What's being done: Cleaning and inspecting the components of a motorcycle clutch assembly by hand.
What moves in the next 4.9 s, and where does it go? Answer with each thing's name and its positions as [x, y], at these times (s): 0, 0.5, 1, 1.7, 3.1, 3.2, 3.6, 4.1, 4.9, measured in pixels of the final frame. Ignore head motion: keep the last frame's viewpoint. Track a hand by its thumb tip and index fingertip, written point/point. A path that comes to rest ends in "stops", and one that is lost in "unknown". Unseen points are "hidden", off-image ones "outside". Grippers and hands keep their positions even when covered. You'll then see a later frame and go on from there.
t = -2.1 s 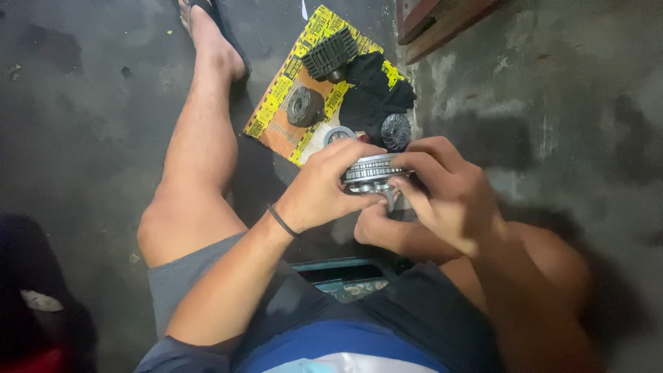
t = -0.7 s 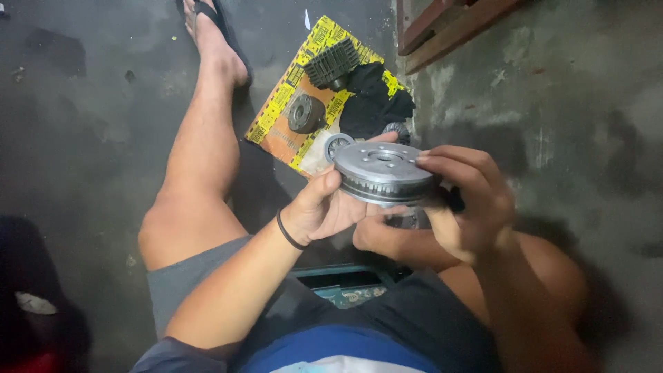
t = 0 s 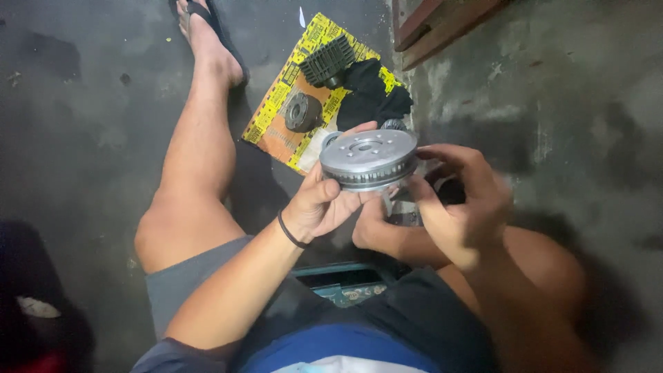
silver clutch hub and pressure plate assembly: [368, 160] [368, 155] [371, 156] [366, 156] [365, 149] [365, 149] [367, 157] [373, 165] [350, 185]
black sandpaper strip: [448, 190] [450, 191] [447, 187] [436, 197] [379, 175] [378, 175] [381, 182] [382, 197] [421, 163]
left hand: [333, 189]/[373, 122] [339, 187]/[368, 122] [343, 185]/[361, 118] [361, 213]/[344, 107] [364, 179]/[347, 119] [361, 177]/[349, 120] [357, 179]/[355, 121] [347, 192]/[369, 129] [296, 202]/[371, 132]
right hand: [413, 175]/[425, 148] [418, 163]/[419, 151] [416, 168]/[421, 147] [400, 188]/[415, 142] [388, 179]/[383, 166] [384, 179]/[380, 165] [383, 179]/[379, 174] [400, 202]/[388, 191] [437, 170]/[431, 155]

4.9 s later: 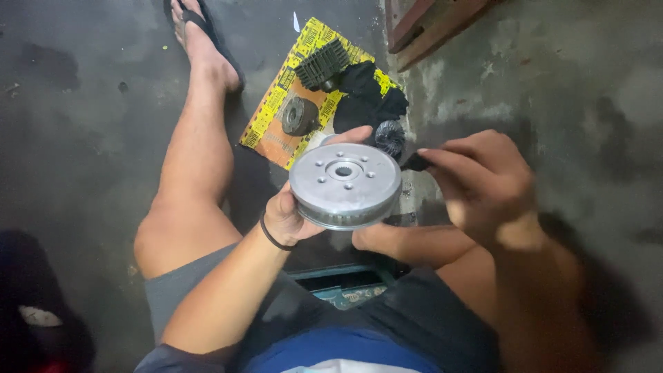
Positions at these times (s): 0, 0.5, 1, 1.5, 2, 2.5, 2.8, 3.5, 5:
silver clutch hub and pressure plate assembly: [345, 184] [353, 182] [352, 174] [351, 149] [347, 146] [360, 157] [366, 171] [371, 190] [351, 163]
black sandpaper strip: [415, 162] [418, 192] [419, 190] [393, 173] [372, 179] [397, 206] [398, 211] [403, 205] [403, 156]
left hand: [291, 202]/[365, 132] [300, 198]/[373, 134] [301, 192]/[359, 118] [349, 189]/[332, 113] [370, 182]/[326, 113] [380, 210]/[352, 114] [379, 235]/[367, 123] [374, 245]/[387, 158] [344, 225]/[360, 132]
right hand: [432, 168]/[425, 153] [408, 201]/[412, 182] [407, 192]/[410, 182] [398, 183]/[405, 171] [381, 186]/[373, 179] [379, 203]/[371, 193] [377, 219]/[379, 203] [396, 202]/[398, 194] [402, 167]/[392, 150]

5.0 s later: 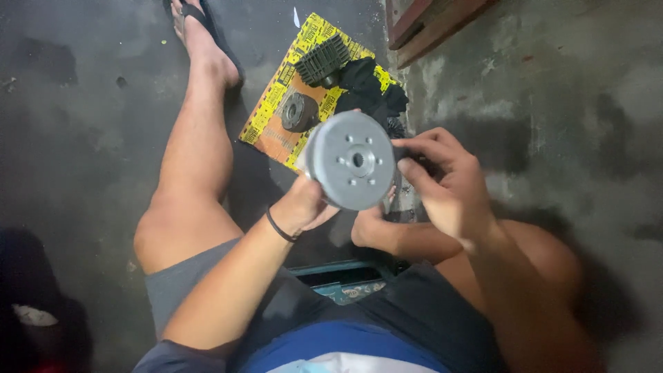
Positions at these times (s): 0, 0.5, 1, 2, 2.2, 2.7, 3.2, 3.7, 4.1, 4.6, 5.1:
silver clutch hub and pressure plate assembly: [352, 161] [356, 169] [346, 160] [336, 149] [341, 155] [344, 153] [360, 157] [371, 178] [374, 189] [377, 207] [351, 154]
black sandpaper strip: [404, 154] [404, 156] [400, 165] [376, 190] [384, 185] [392, 190] [378, 198] [379, 206] [406, 183] [424, 131] [421, 171]
left hand: [345, 222]/[361, 129] [317, 204]/[344, 129] [279, 172]/[339, 137] [371, 193]/[309, 119] [388, 200]/[313, 122] [389, 183]/[328, 125] [383, 210]/[356, 117] [385, 224]/[378, 140] [385, 247]/[386, 147] [373, 274]/[397, 156] [365, 198]/[355, 124]
right hand: [403, 165]/[393, 147] [403, 163]/[389, 151] [398, 171]/[389, 158] [383, 193]/[375, 197] [391, 192]/[381, 195] [381, 197]/[375, 176] [383, 188]/[373, 180] [392, 201]/[393, 194] [405, 185]/[407, 181] [439, 140]/[447, 134] [380, 202]/[402, 122]

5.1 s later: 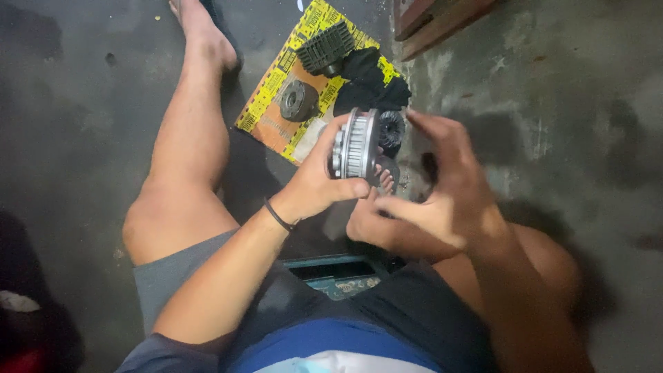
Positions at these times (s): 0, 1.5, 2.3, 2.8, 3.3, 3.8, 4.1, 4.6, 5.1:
silver clutch hub and pressure plate assembly: [355, 148] [552, 150] [387, 164] [374, 177] [399, 157] [362, 158] [361, 154] [337, 140] [274, 123]
black sandpaper strip: [428, 169] [473, 220] [421, 182] [408, 189] [412, 186] [416, 184] [404, 185] hidden hidden
left hand: [368, 195]/[360, 116] [373, 185]/[375, 145] [367, 210]/[375, 110] [364, 221]/[376, 128] [368, 213]/[382, 120] [359, 190]/[346, 108] [364, 186]/[349, 101] [287, 116]/[340, 82] [244, 94]/[266, 93]
right hand: [383, 199]/[411, 117] [488, 215]/[557, 175] [371, 220]/[412, 115] [365, 235]/[394, 130] [364, 208]/[438, 124] [379, 199]/[402, 126] [372, 203]/[394, 132] [407, 150]/[400, 151] [375, 96]/[379, 114]

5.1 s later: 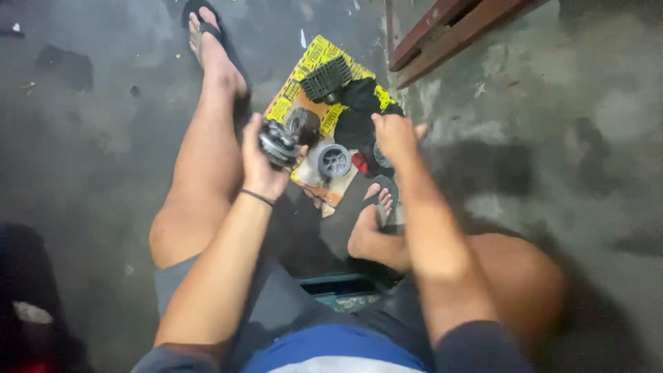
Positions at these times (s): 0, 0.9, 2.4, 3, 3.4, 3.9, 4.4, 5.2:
silver clutch hub and pressure plate assembly: [279, 144] [301, 146] [317, 153] [314, 158] [325, 160] [330, 158] [327, 151] [319, 158]
gray splined clutch hub: [334, 161] [333, 145] hidden [348, 127] [351, 116] [359, 125] [350, 113] [336, 136]
left hand: [252, 118]/[271, 117] [295, 123]/[289, 114] [284, 129]/[318, 112] [279, 133]/[316, 118] [297, 151]/[332, 139] [313, 156]/[322, 140] [280, 146]/[316, 131] [305, 159]/[319, 129]
right hand: [372, 119]/[376, 135] [336, 163]/[340, 142] [514, 138]/[439, 94] [421, 165]/[406, 111] [430, 146]/[396, 113] [426, 141]/[382, 120] [406, 154]/[396, 113] [383, 196]/[372, 114]

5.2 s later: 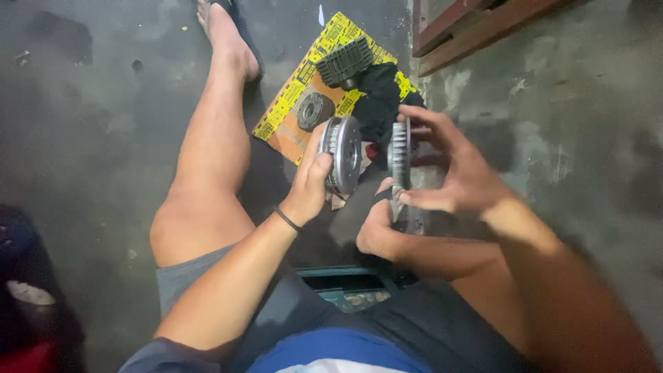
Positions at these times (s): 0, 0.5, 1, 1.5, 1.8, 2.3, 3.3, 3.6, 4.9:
silver clutch hub and pressure plate assembly: [341, 155] [350, 163] [352, 160] [355, 161] [357, 162] [360, 163] [365, 168] [363, 170] [353, 180]
gray splined clutch hub: [400, 161] [394, 156] [381, 163] [380, 164] [381, 164] [386, 166] [390, 173] [388, 176] [380, 183]
left hand: [328, 156]/[343, 121] [334, 144]/[338, 141] [350, 150]/[356, 142] [359, 157]/[358, 141] [363, 161]/[359, 139] [372, 175]/[361, 137] [383, 210]/[375, 129] [387, 212]/[373, 133] [340, 156]/[381, 152]
right hand: [408, 202]/[406, 111] [398, 199]/[399, 115] [384, 205]/[383, 127] [381, 206]/[381, 125] [385, 206]/[385, 127] [386, 202]/[386, 130] [398, 151]/[402, 151] [399, 149]/[404, 167] [382, 217]/[393, 144]

